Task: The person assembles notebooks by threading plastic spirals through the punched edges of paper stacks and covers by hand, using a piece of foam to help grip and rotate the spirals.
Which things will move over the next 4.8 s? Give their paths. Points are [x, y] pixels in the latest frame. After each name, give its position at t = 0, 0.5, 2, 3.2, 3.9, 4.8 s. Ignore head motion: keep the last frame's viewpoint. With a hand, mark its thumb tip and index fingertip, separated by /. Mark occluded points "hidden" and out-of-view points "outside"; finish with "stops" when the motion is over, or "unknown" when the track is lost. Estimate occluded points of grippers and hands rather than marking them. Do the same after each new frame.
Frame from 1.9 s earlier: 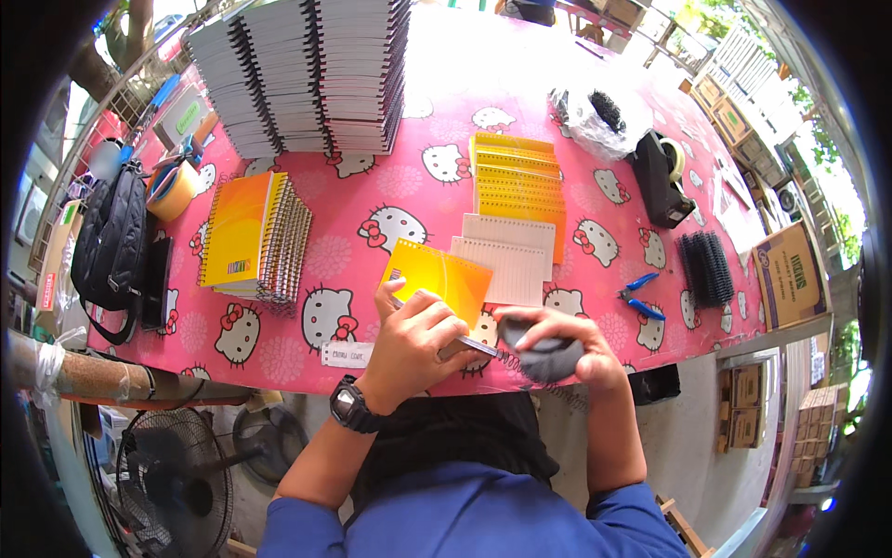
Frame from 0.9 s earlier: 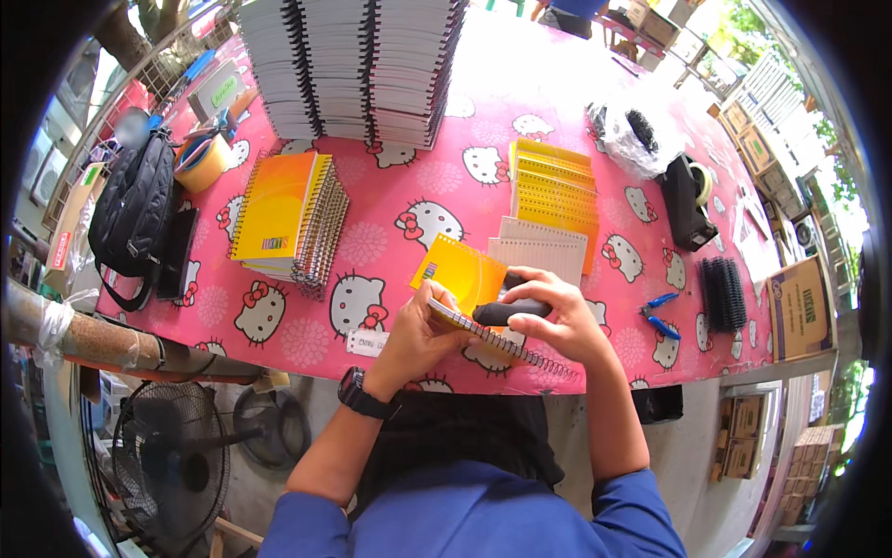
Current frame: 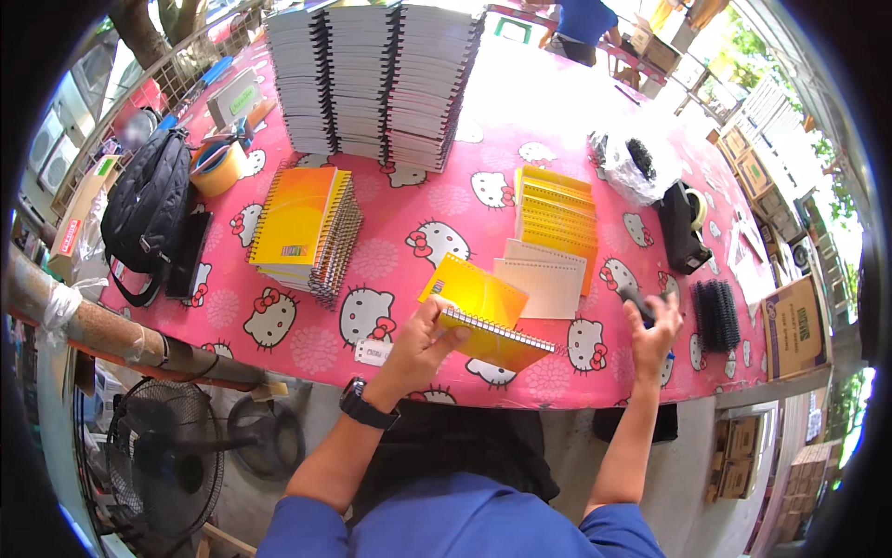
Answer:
yellow notebook: [493, 342] [491, 341] [300, 215] [292, 212] stops
yellow notebook: [474, 290] [474, 290] [474, 290] [480, 261] [500, 311] [462, 312]
black plastic spiral: [499, 331] [504, 343] [329, 221] [320, 220] stops
left hand: [472, 336]/[457, 315] [483, 350]/[476, 334] [242, 233]/[257, 213] [467, 265]/[463, 241] [480, 315]/[474, 282] [528, 327]/[527, 316]
right hand: [630, 305]/[651, 296] [483, 350]/[495, 329] [339, 163]/[338, 164] [549, 296]/[570, 279] [542, 320]/[537, 307] [520, 284]/[525, 273]

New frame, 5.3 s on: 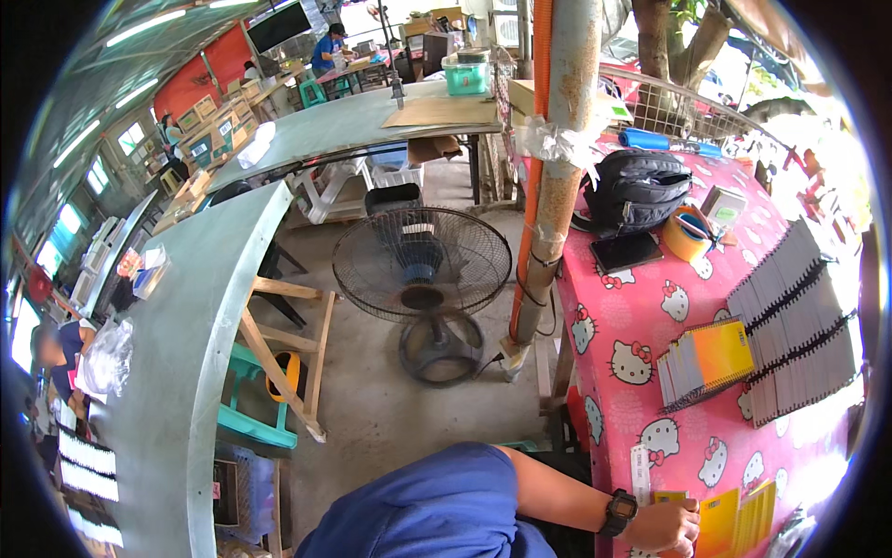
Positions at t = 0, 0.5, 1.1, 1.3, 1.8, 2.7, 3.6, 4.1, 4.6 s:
yellow notebook: [672, 499] [671, 499] [670, 502] [669, 511] [678, 527] [677, 529] [671, 531] stops
left hand: outside outside outside outside/[683, 557] [664, 557]/[678, 549] outside/[674, 553] outside/[652, 553] [637, 550]/[661, 544] [641, 551]/[653, 545]
right hand: [714, 528]/[720, 526] [719, 531]/[726, 525] [725, 545]/[735, 537] outside outside outside/[693, 551] outside unknown

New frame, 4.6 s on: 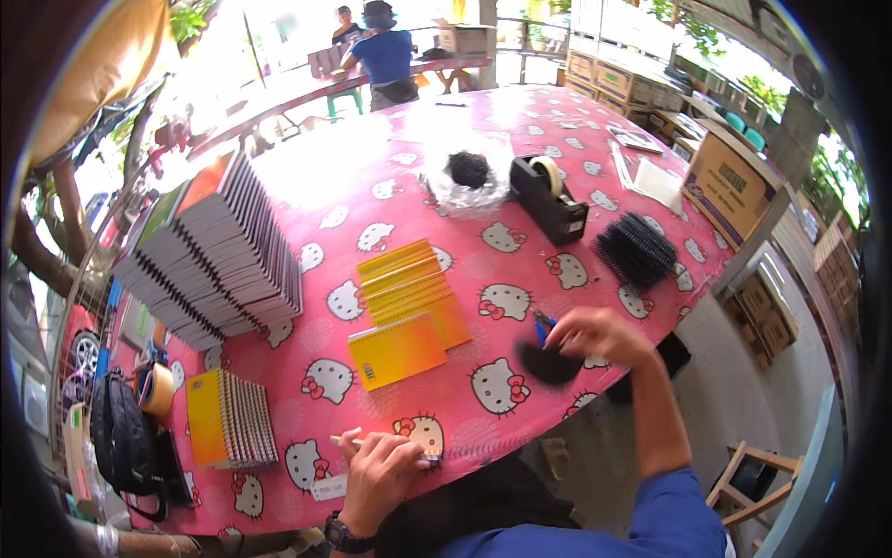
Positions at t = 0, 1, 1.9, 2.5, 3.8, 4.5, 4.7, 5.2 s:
dark gray foam piece: [548, 361] [456, 435] [427, 429] [418, 406] [507, 337] stops
yellow notebook: [387, 451] [402, 460] [417, 457] [415, 459] [308, 480] [210, 415] [202, 418] [202, 418]
yellow notebook: [397, 350] [397, 350] [397, 350] [397, 350] [397, 350] [412, 321] [404, 318] [396, 418]
black plastic spiral: [477, 451] [461, 468] [447, 458] [418, 457] [310, 479] [193, 413] [184, 422] [184, 422]
left hand: [426, 462]/[417, 449] [430, 464]/[413, 457] [411, 458]/[386, 444] [408, 455]/[384, 443] [337, 460]/[309, 454] [203, 436]/[195, 440] [197, 443]/[194, 449] [403, 430]/[405, 398]
right hand: [570, 343]/[560, 327] [476, 443]/[460, 436] [448, 438]/[421, 432] [453, 400]/[423, 395] [341, 480]/[310, 450] [421, 310]/[421, 289] [424, 321]/[428, 306] [424, 417]/[424, 400]

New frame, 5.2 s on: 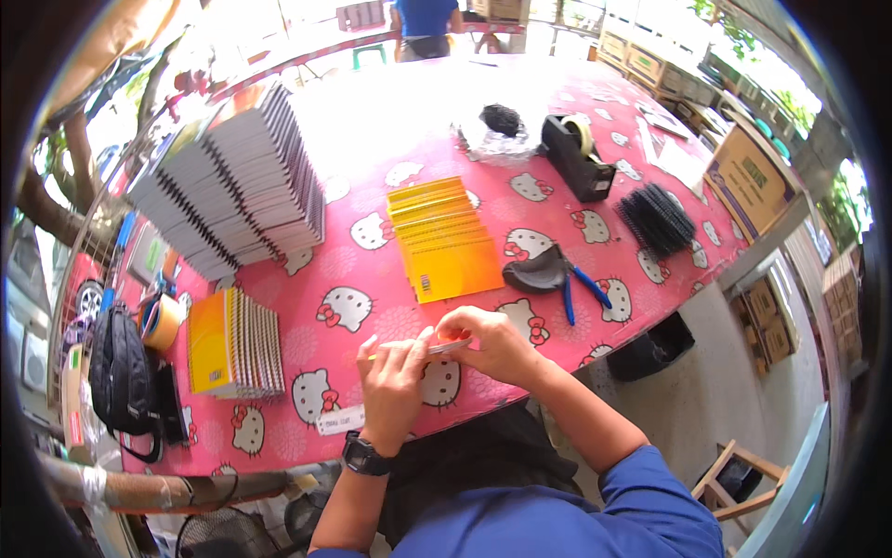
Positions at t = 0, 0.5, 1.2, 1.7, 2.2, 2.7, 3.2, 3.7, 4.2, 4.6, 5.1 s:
dark gray foam piece: [537, 272] [537, 272] [537, 272] [537, 272] [537, 273] [502, 300] [461, 355] [451, 350] [421, 377] [427, 343] [520, 297]
yellow notebook: [418, 350] [409, 354] [405, 365] [413, 371] [410, 373] [425, 371] [424, 383] [423, 382] [405, 376] [427, 383] [411, 384]
black plastic spiral: hidden hidden hidden [508, 367] [502, 365] [513, 384] [480, 394] [477, 387] [473, 390] [441, 383] [419, 383]
left hand: [424, 363]/[432, 328] [430, 359]/[443, 333] [436, 367]/[436, 354] [443, 379]/[446, 366] [471, 382]/[460, 373] [445, 386]/[433, 371] [442, 389]/[431, 367] [425, 385]/[387, 364] [426, 381]/[390, 365] [424, 383]/[390, 366] [418, 391]/[398, 384]
right hand: [447, 352]/[448, 334] [595, 223]/[596, 217] [573, 260]/[565, 242] [491, 377]/[475, 364] [528, 284]/[555, 248] [511, 319]/[509, 298] [486, 379]/[472, 353] [462, 376]/[448, 352] [431, 378]/[418, 354] [446, 363]/[434, 325] [419, 395]/[412, 362]

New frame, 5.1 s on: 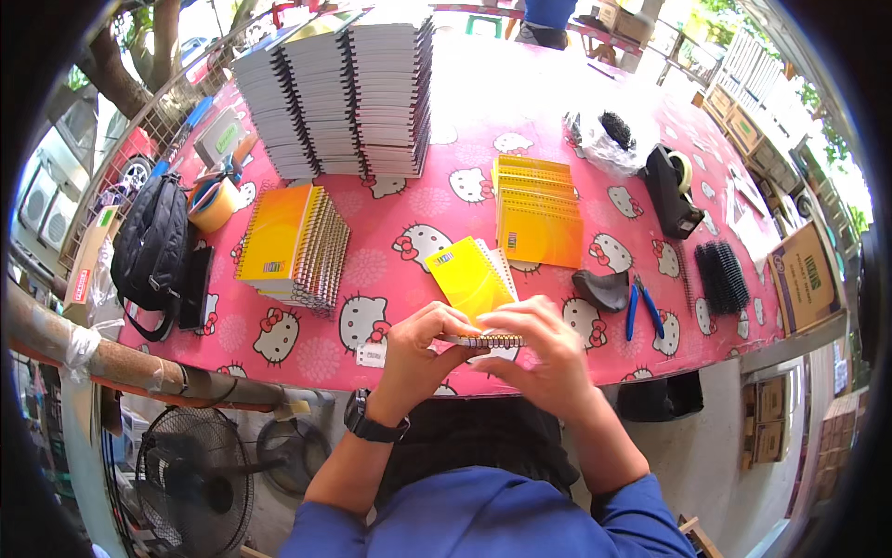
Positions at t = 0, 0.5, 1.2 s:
yellow notebook: [481, 339] [461, 356] [323, 262]
black plastic spiral: [491, 340] [473, 356] [370, 276]
left hand: [483, 349]/[465, 336] [464, 355]/[443, 346] [291, 274]/[289, 257]
right hand: [487, 352]/[497, 316] [447, 370]/[452, 343] [366, 185]/[364, 188]

